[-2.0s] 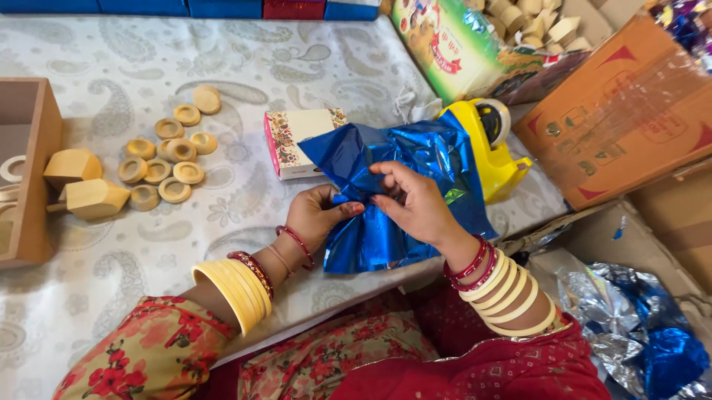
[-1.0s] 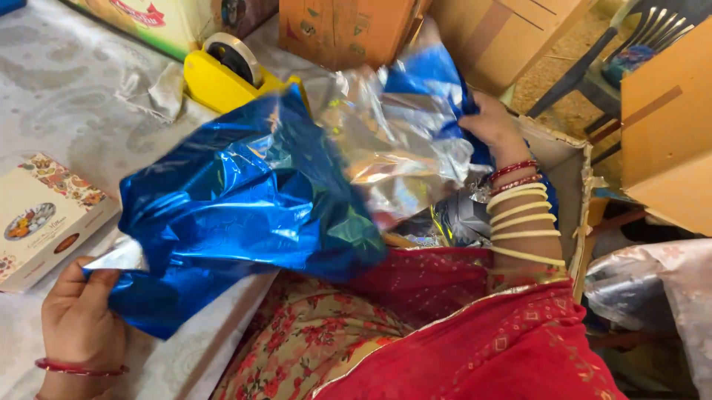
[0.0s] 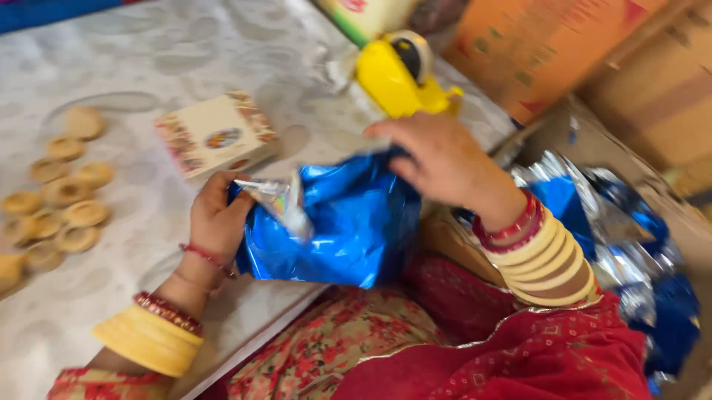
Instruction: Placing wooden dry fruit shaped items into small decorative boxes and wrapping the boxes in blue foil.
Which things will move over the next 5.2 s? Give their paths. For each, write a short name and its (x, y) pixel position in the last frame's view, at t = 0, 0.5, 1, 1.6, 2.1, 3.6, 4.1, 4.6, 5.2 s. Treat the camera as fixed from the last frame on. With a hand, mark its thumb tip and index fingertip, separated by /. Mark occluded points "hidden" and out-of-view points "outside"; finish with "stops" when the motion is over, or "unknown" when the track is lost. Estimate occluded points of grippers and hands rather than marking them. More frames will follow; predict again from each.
blue and silver foil sheet: (332, 222) (272, 177) (276, 166) (311, 130) (316, 119) (267, 147) (286, 188) (280, 198) (267, 194)
small floral cardboard box: (217, 136) (217, 136) (228, 159) (241, 190) (233, 170) (304, 152) (289, 135) (264, 146) (244, 155)
left hand: (249, 191)/(251, 181) (205, 177)/(211, 203) (201, 202)/(218, 207) (235, 221)/(198, 161) (247, 209)/(194, 166) (284, 223)/(234, 150) (270, 230)/(247, 187) (254, 243)/(233, 192) (324, 278)/(303, 226)
right hand: (389, 178)/(371, 136) (263, 152)/(248, 136) (266, 141)/(256, 109) (319, 154)/(276, 128) (282, 143)/(270, 107) (322, 148)/(301, 115) (314, 104)/(307, 108) (296, 118)/(288, 119) (282, 132)/(296, 117)

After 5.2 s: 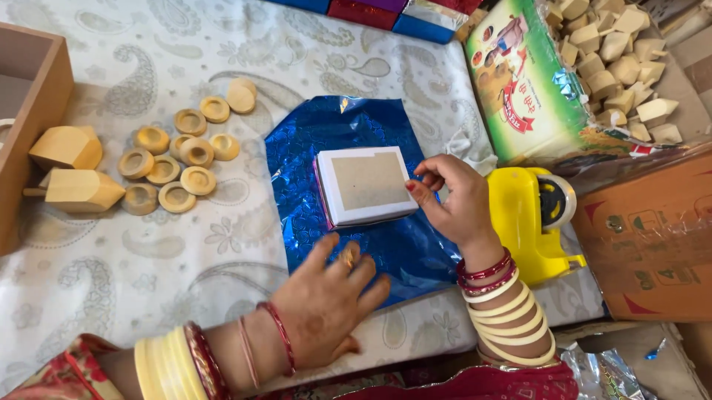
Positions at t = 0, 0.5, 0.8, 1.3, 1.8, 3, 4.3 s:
blue and silver foil sheet: (356, 228) (373, 227) (388, 233) (362, 193) (357, 186) (357, 191) (354, 212)
left hand: (365, 344)/(372, 279) (349, 345)/(352, 299) (353, 283)/(346, 280) (329, 191)/(316, 185) (337, 239)/(327, 157) (359, 261)/(369, 220) (362, 258)/(372, 220)
right hand: (406, 182)/(421, 173) (463, 216)/(466, 197) (464, 223)/(462, 205) (367, 243)/(372, 210) (385, 208)/(372, 168) (405, 154)/(411, 132) (399, 222)/(401, 217)

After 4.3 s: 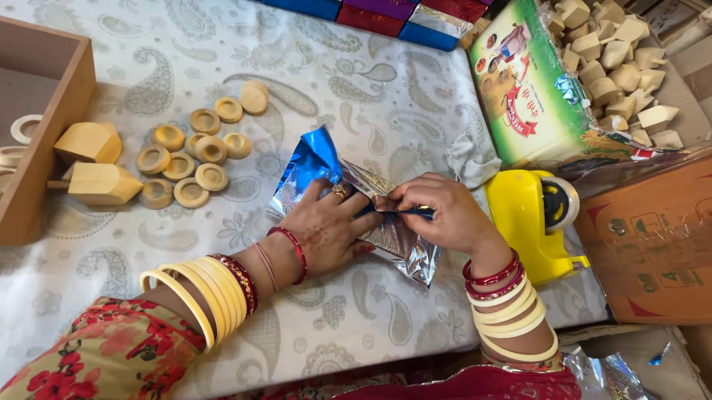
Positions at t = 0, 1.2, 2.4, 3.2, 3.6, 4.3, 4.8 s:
left hand: (370, 250)/(379, 214) (368, 253)/(369, 208) (364, 248)/(374, 214) (376, 250)/(378, 224) (378, 252)/(390, 217) (377, 243)/(386, 219) (379, 251)/(387, 229)
right hand: (405, 216)/(407, 210) (389, 269)/(391, 207) (401, 247)/(390, 216) (575, 254)/(570, 256) (576, 255)/(575, 254) (584, 288)/(592, 287) (548, 286)/(564, 287)

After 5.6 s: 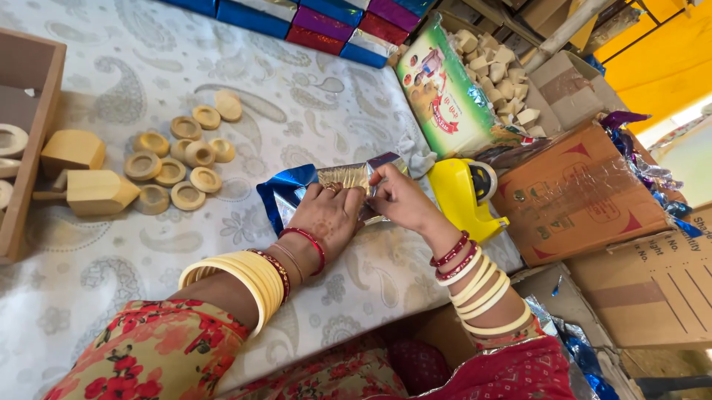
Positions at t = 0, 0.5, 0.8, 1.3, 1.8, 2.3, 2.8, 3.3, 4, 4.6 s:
blue and silver foil sheet: (334, 187) (336, 187) (339, 183) (333, 178) (329, 191) (330, 179) (371, 170) (373, 173) (377, 176) (397, 178)
left hand: (363, 225)/(356, 197) (363, 224)/(358, 200) (343, 221)/(355, 205) (328, 214)/(341, 194) (295, 182)/(316, 163) (327, 183)/(287, 131) (374, 183)/(319, 93) (371, 164)/(332, 105) (361, 151)/(335, 100) (405, 143)/(391, 111)
right hand: (371, 200)/(374, 184) (381, 205)/(386, 190) (395, 188)/(389, 180) (376, 214)/(366, 183) (355, 176)/(361, 168) (346, 150)/(343, 144) (386, 147)/(375, 115) (395, 127)/(392, 120) (415, 129)/(414, 123) (416, 143)/(420, 128)

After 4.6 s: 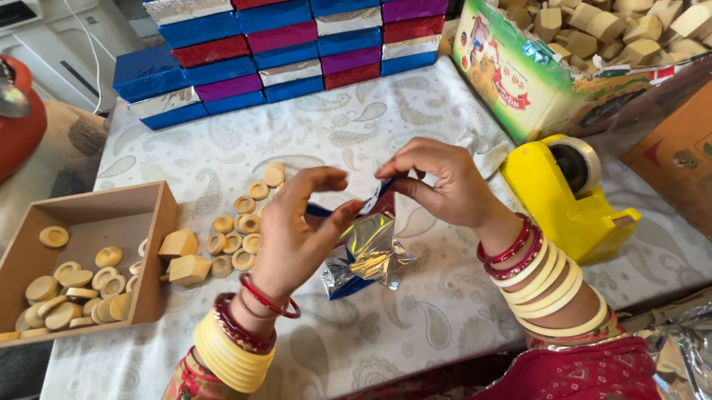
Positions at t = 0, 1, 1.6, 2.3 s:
blue and silver foil sheet: (362, 239) (341, 251) (338, 249) (358, 246)
left hand: (353, 203)/(334, 172) (336, 193)/(336, 190) (327, 182)/(338, 170) (340, 178)/(344, 179)
right hand: (392, 186)/(384, 173) (393, 198)/(396, 180) (371, 214)/(374, 205) (380, 212)/(381, 204)

